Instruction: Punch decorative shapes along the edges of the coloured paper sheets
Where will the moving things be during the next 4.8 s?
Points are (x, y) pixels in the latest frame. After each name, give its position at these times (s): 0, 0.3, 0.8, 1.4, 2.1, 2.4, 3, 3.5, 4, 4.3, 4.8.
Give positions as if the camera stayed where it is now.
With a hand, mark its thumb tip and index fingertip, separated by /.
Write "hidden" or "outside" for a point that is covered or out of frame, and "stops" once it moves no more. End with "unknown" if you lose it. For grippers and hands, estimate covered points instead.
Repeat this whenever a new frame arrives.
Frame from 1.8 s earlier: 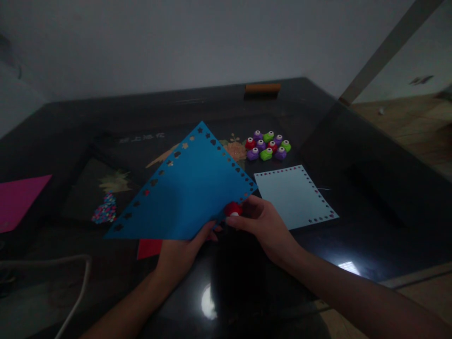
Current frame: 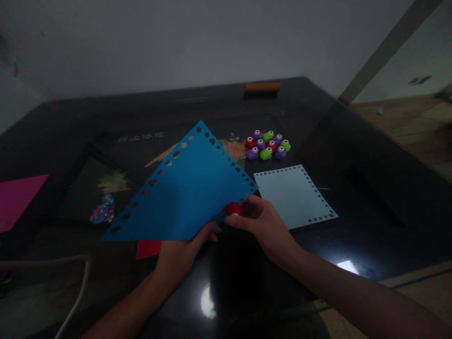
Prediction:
bright blue paper sheet: (189, 190) (188, 190) (188, 190) (188, 190) (190, 188) (184, 185) (176, 182) (168, 174) (171, 175) (174, 174) (177, 174)
red craft punch: (233, 210) (233, 210) (233, 210) (233, 210) (233, 209) (231, 209) (228, 210) (234, 202) (232, 203) (234, 200) (226, 203)
left hand: (211, 222)/(213, 234) (211, 223)/(213, 236) (211, 223)/(213, 237) (211, 223)/(213, 238) (212, 222)/(215, 231) (211, 220)/(214, 229) (208, 217)/(211, 227) (202, 209)/(206, 221) stops
right hand: (225, 221)/(229, 207) (225, 221)/(229, 206) (225, 220)/(229, 205) (225, 219)/(228, 206) (226, 218)/(228, 204) (224, 220)/(227, 207) (221, 222)/(224, 205) (237, 189)/(224, 199) (235, 185)/(222, 205) (237, 183)/(222, 204) (216, 209)/(221, 204)

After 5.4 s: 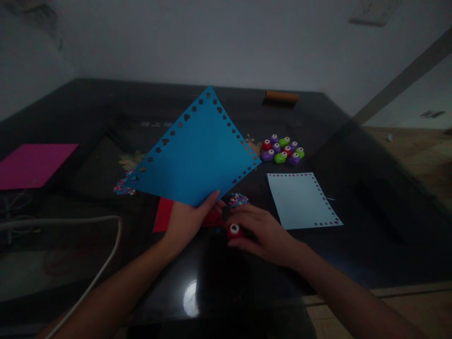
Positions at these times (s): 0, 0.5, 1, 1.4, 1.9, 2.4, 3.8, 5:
bright blue paper sheet: (200, 154) (200, 155) (200, 155) (200, 157) (206, 159) (216, 162) (250, 190) (267, 196)
red craft punch: (234, 232) (239, 245) (247, 226) (252, 211) (271, 180) (284, 161) stops
left hand: (219, 193)/(219, 204) (219, 191)/(219, 204) (220, 193)/(220, 204) (219, 192)/(220, 203) (219, 192)/(215, 204) (221, 194)/(218, 205) (241, 214)/(234, 225) (242, 213)/(237, 226)
right hand: (228, 243)/(225, 229) (233, 258)/(223, 239) (243, 237)/(233, 220) (247, 222)/(243, 208) (266, 190)/(266, 176) (279, 165)/(280, 156) (292, 186)/(281, 195) (300, 185)/(300, 184)

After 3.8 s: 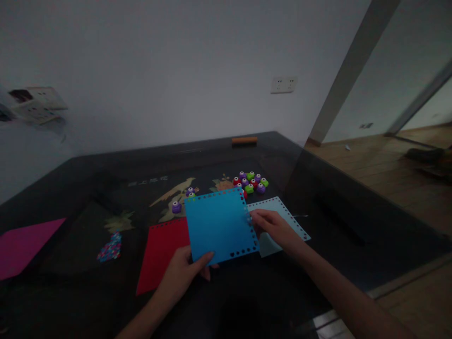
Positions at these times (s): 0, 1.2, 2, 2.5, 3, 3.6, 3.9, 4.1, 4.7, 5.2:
bright blue paper sheet: (220, 227) (235, 229) (279, 221) (275, 221) (274, 221) (275, 223) stops
left hand: (214, 251)/(213, 265) (214, 250)/(214, 264) (250, 240)/(254, 230) (253, 242)/(256, 228) (254, 243)/(256, 228) (253, 243)/(256, 228) (254, 243)/(256, 229) (253, 243)/(257, 229) (253, 243)/(256, 229) (245, 236)/(249, 225)
right hand: (249, 215)/(247, 225) (256, 213)/(259, 211) (288, 210)/(288, 204) stops

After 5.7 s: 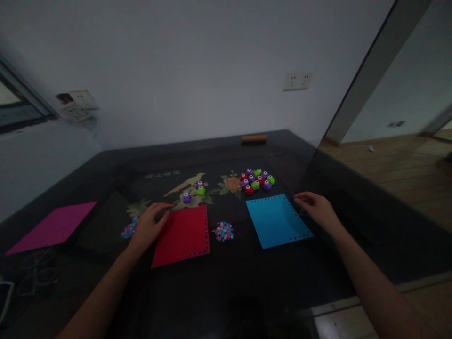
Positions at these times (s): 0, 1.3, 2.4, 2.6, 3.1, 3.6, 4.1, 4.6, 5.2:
red paper sheet: (184, 234) (184, 234) (181, 232) (178, 228) (181, 213) (212, 232) (217, 223) (220, 217) (229, 205)
left hand: (170, 212)/(174, 209) (180, 229)/(178, 211) (173, 214)/(167, 212) (169, 210)/(164, 209) (167, 208)/(172, 204) (198, 236)/(199, 246) (200, 232)/(201, 242) (189, 220)/(191, 230) (199, 193)/(197, 189)
right hand: (296, 200)/(295, 199) (198, 220)/(199, 207) (199, 216)/(199, 209) (196, 214)/(196, 209) (198, 208)/(201, 208) (225, 231)/(225, 230) (227, 232)/(226, 231) (231, 225)/(229, 222) (239, 214)/(237, 211)

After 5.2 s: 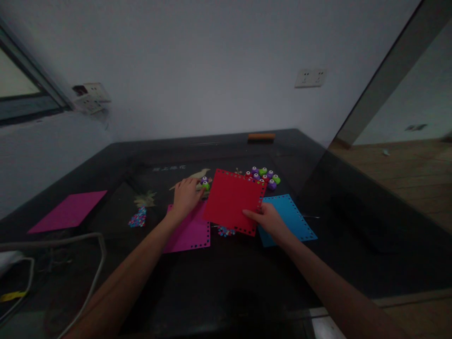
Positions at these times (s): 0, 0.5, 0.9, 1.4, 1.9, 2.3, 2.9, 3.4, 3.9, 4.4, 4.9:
red paper sheet: (233, 201) (233, 200) (235, 198) (238, 192) (243, 191) (245, 188) (243, 188) (242, 189) (239, 193) stops
green craft punch: (206, 186) (206, 185) (211, 199) (221, 224) (226, 222) stops
left hand: (204, 187)/(202, 183) (211, 185)/(206, 185) (211, 195)/(210, 192) (228, 229)/(228, 219) (227, 223)/(232, 217) (229, 227)/(229, 221) (229, 227)/(227, 220) (229, 227)/(230, 217) (228, 223)/(229, 218) stops

